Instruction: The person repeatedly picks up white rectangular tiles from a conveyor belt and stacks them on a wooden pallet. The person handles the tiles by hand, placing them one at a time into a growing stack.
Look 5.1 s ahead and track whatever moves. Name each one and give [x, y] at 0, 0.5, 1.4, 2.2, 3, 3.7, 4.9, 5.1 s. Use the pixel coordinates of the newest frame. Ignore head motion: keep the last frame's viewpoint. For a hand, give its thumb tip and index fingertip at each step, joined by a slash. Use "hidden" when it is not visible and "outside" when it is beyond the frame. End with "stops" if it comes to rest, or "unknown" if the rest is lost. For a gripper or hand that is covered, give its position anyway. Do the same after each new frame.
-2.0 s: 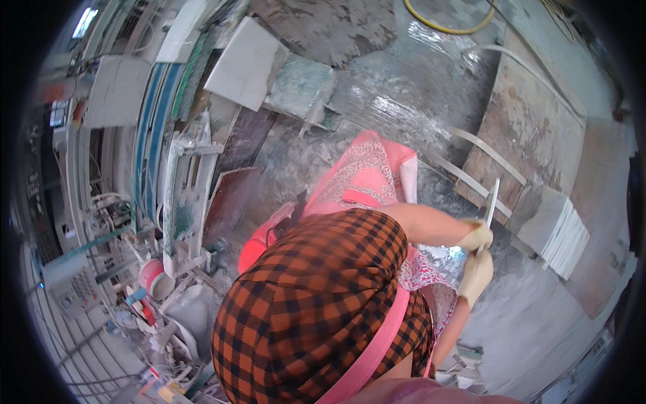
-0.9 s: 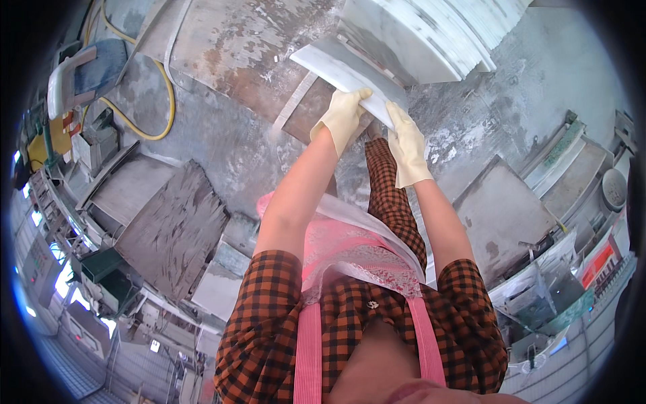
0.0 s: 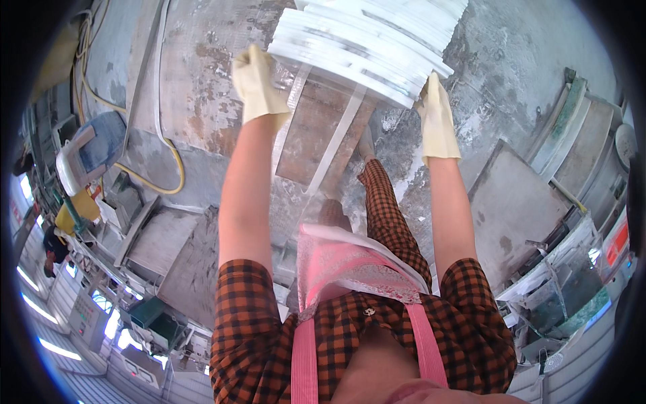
bundle of white marble tiles: [348, 63] [352, 61] [356, 77] [353, 86] [352, 88] [346, 88] stops
left hand: [258, 47]/[263, 51] [301, 5]/[296, 9] [292, 18]/[286, 22] [291, 22]/[285, 25] [289, 24]/[286, 28] [281, 31]/[287, 31] [289, 36]/[289, 34] [288, 38]/[288, 36]
right hand: [438, 75]/[422, 68] [425, 58]/[430, 70] [430, 86]/[432, 74] [441, 76]/[442, 76] [437, 80]/[424, 82] [430, 85]/[422, 80] [376, 45]/[355, 24] [372, 53]/[361, 38]

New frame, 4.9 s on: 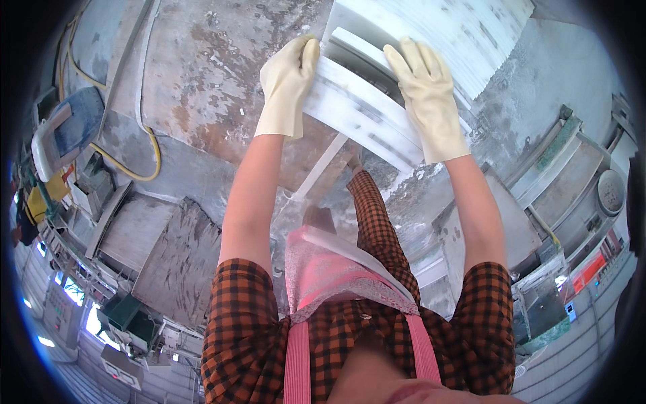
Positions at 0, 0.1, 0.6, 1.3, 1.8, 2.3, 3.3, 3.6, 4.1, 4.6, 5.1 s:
white marble tile: [371, 55] [370, 58] [379, 64] [364, 46] [382, 54] [382, 54] [395, 56] [397, 57] [390, 55] [398, 63] [377, 66]
left hand: [315, 43]/[313, 38] [314, 45]/[311, 41] [310, 50]/[307, 44] [310, 51]/[306, 45] [308, 42]/[303, 38] [308, 33]/[300, 29] [315, 44]/[309, 42] [312, 44]/[308, 42] [306, 45]/[300, 44] [304, 43]/[298, 41] [302, 40]/[300, 41]
right hand: [409, 76]/[395, 49] [401, 82]/[393, 62] [384, 79]/[397, 73] [384, 51]/[372, 30] [451, 127]/[447, 120] [428, 119]/[429, 116] [325, 32]/[313, 18] [326, 32]/[332, 21] [331, 45]/[334, 36] [515, 65]/[511, 45] [439, 99]/[444, 91]

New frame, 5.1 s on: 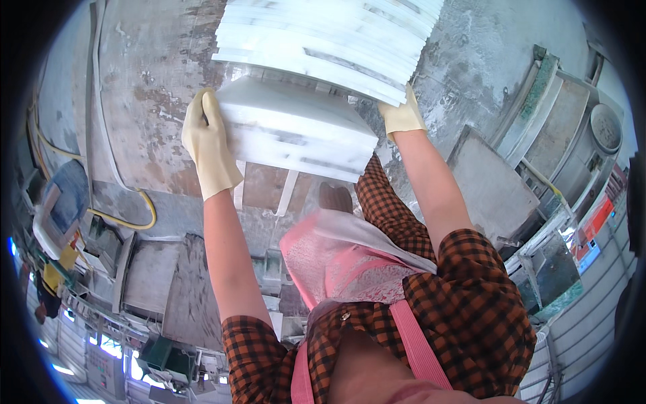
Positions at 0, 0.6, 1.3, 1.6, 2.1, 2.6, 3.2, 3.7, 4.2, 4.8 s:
bundle of white marble tiles: [295, 131] [294, 130] [289, 130] [284, 132] [283, 147] [284, 152] [283, 147] [280, 148] [284, 135] [304, 101]
left hand: [208, 93]/[212, 89] [208, 93]/[218, 89] [212, 86]/[216, 86] [211, 88]/[219, 106] [211, 113]/[212, 125] [205, 128]/[208, 136] [211, 133]/[212, 142] [213, 136]/[214, 145] [207, 97]/[206, 112] [233, 196]/[211, 166]
right hand: [382, 85]/[388, 74] [382, 78]/[389, 67] [356, 106]/[339, 112] [351, 108]/[335, 114] [350, 122]/[333, 123] [349, 128]/[331, 125] [347, 120]/[330, 124] [344, 121]/[327, 124] [361, 107]/[339, 111] [432, 84]/[429, 82]

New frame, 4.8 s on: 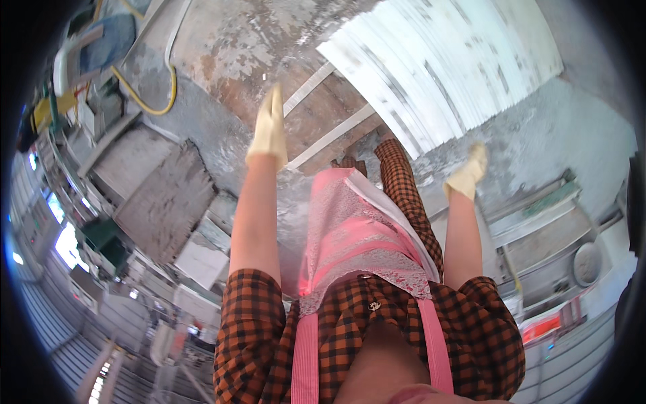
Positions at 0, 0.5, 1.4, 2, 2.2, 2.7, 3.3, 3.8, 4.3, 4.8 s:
white marble tile with grey band: hidden hidden hidden [218, 304] [218, 304] [218, 304] [218, 304] [218, 304] [226, 294] [231, 314]
left hand: [282, 124]/[281, 89] [300, 255]/[306, 252] [322, 259]/[326, 256] [310, 262]/[313, 256] [311, 275]/[314, 267] [325, 281]/[327, 275] [283, 315]/[284, 310] [243, 318]/[244, 315] [235, 305]/[241, 301] [239, 323]/[240, 317]
right hand: [480, 142]/[477, 139] [326, 66]/[320, 55] [356, 57]/[350, 53] [341, 65]/[339, 48] [297, 106]/[305, 97] [279, 183]/[284, 167] [210, 234]/[207, 231] [221, 248]/[225, 246] [204, 294]/[206, 283] [225, 314]/[231, 310]

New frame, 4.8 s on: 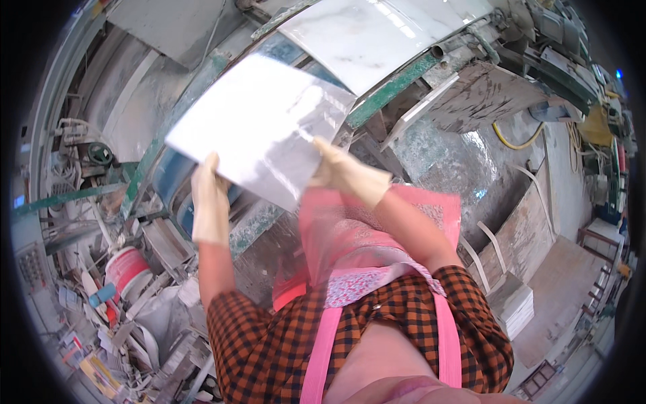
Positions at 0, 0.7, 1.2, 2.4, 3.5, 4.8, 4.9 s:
white marble tile with grey band: [260, 129] [498, 171] [480, 302] [505, 283] [503, 291] stops
left hand: [214, 155]/[220, 147] [442, 173]/[423, 156] [466, 321]/[467, 322] [504, 290]/[505, 290] [484, 224]/[482, 216] [311, 94]/[313, 96] [304, 92]/[305, 94]
right hand: [317, 136]/[301, 148] [509, 231]/[510, 211] [462, 326]/[461, 323] [495, 304]/[501, 299] [427, 342]/[420, 341] [481, 265]/[479, 265] [486, 257]/[484, 256]

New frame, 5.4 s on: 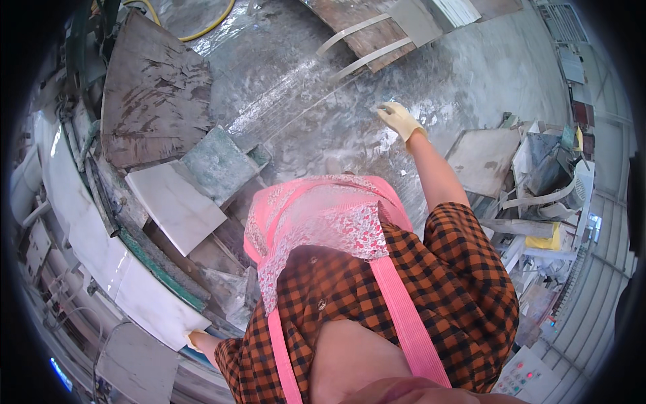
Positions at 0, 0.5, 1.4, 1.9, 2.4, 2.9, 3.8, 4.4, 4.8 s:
white veined marble tile: [159, 306] [163, 310] [148, 326] [134, 345] [132, 117] [357, 19] [386, 18] [386, 14] [390, 20]
left hand: [191, 322]/[193, 318] [188, 329]/[190, 326] [159, 363]/[161, 359] [126, 377]/[130, 369] [114, 168]/[98, 159] [347, 20]/[338, 20] [381, 19]/[373, 27] stops
right hand: [377, 112]/[378, 109] [389, 115]/[389, 112] [359, 106]/[359, 102] [393, 105]/[392, 110] [455, 108]/[453, 117] [488, 126]/[490, 134] [433, 37]/[425, 34] [422, 11]/[414, 9] outside

